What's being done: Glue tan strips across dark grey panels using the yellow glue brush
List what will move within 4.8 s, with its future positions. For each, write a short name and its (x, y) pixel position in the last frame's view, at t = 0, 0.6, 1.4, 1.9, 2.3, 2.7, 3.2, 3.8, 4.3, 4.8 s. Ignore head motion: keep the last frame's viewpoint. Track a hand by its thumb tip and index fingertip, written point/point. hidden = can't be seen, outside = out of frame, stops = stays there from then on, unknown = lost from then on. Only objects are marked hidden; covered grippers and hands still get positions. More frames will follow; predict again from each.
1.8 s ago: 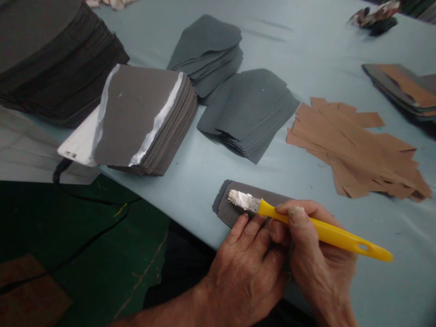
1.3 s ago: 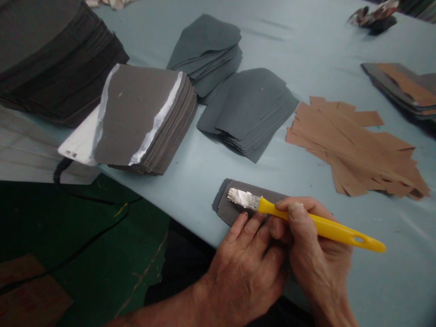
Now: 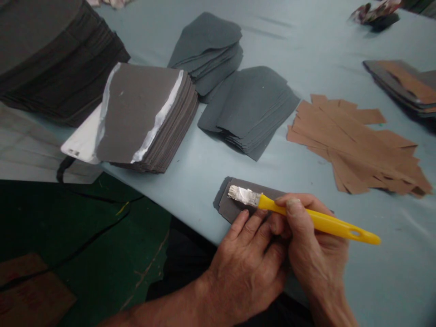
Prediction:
yellow glue brush: (302, 215) (303, 216) (348, 211) (311, 212) (307, 208) (297, 206) (295, 208) (299, 208) (309, 210) (300, 210)
left hand: (289, 259)/(289, 231) (288, 260)/(288, 232) (291, 265)/(287, 234) (291, 260)/(289, 229) (295, 257)/(291, 226) (295, 257)/(291, 224) (294, 256)/(291, 223) (295, 255)/(292, 223) (295, 259)/(293, 223) (292, 258)/(296, 222)
right hand: (286, 195)/(276, 210) (285, 197)/(277, 210) (339, 191)/(328, 203) (294, 188)/(283, 204) (289, 185)/(278, 207) (279, 182)/(271, 205) (273, 187)/(268, 212) (281, 187)/(270, 207) (293, 184)/(278, 204) (276, 187)/(268, 209)

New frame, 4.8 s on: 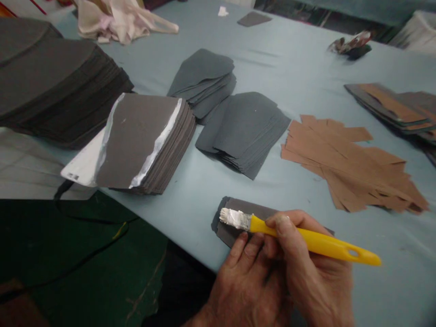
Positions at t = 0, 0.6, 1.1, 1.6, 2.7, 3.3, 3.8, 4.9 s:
yellow glue brush: (298, 237) (295, 235) (290, 232) (293, 233) (337, 251) (289, 241) (292, 244) outside
left hand: (295, 289)/(297, 246) (296, 292)/(295, 250) (297, 291)/(295, 250) (297, 290)/(294, 250) (297, 292)/(293, 250) (297, 297)/(297, 248) (297, 298)/(297, 248) (293, 283)/(293, 256)
right hand: (272, 212)/(267, 234) (270, 212)/(267, 230) (273, 206)/(266, 231) (276, 204)/(269, 231) (323, 224)/(302, 239) (266, 220)/(259, 236) (271, 219)/(264, 237) outside

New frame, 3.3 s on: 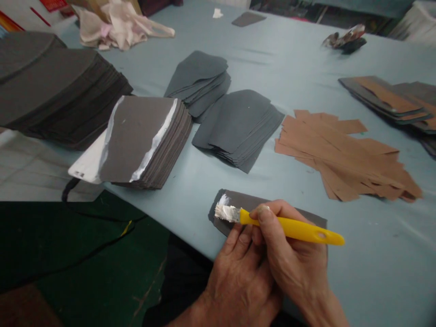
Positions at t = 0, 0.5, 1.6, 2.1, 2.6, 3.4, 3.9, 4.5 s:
yellow glue brush: (278, 225) (280, 227) outside outside outside outside outside outside
left hand: (289, 280)/(288, 234) (288, 281)/(288, 235) (285, 268)/(286, 243) (275, 263)/(283, 242) (280, 265)/(285, 243) (288, 270)/(286, 243) stops
right hand: (256, 207)/(251, 224) (260, 206)/(255, 224) outside outside/(427, 299) outside/(426, 305) outside/(430, 300) outside/(435, 304) outside/(395, 291)

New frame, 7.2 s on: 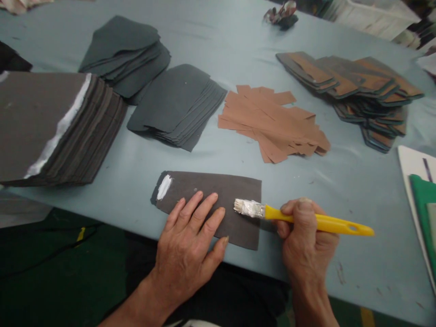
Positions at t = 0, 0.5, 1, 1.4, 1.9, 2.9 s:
yellow glue brush: (303, 219) (291, 216) (327, 221) (298, 219) (328, 226) (314, 227)
right hand: (302, 195)/(283, 216) (285, 191)/(270, 213) (316, 192)/(291, 212) (285, 193)/(270, 215) (320, 197)/(298, 217) (304, 202)/(285, 223)

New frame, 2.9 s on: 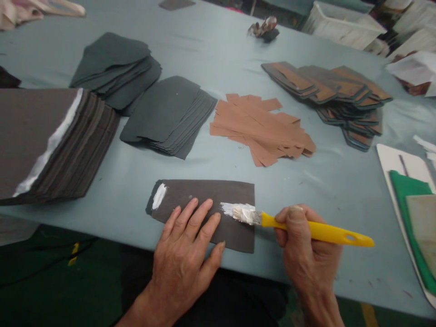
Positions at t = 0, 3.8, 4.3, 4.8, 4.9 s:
yellow glue brush: (302, 227) (278, 87) (324, 162) (252, 237) (243, 243)
tan strip: hidden (250, 109) (275, 186) (201, 255) (196, 256)
left hand: (219, 237)/(220, 216) (200, 232)/(213, 224) (199, 246)/(201, 227) (187, 246)/(198, 253) (176, 248)/(190, 249)
right hand: (292, 204)/(277, 224) (258, 109)/(256, 102) (275, 186)/(277, 182) (220, 260)/(212, 261) (204, 264)/(207, 240)

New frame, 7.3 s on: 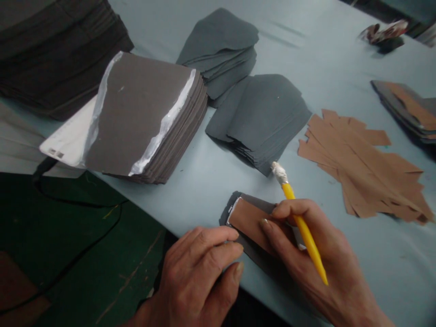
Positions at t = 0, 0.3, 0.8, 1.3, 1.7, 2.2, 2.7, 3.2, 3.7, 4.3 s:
yellow glue brush: (300, 223) (297, 220) (294, 218) (292, 216) stops
left hand: (230, 259)/(241, 254) (232, 256)/(244, 250) (237, 257)/(249, 250) (238, 260)/(250, 253) (241, 253)/(252, 235) (230, 224)/(236, 213) (235, 245)/(244, 233) (239, 240)/(247, 229) (241, 235)/(247, 231) (241, 234)/(247, 230)

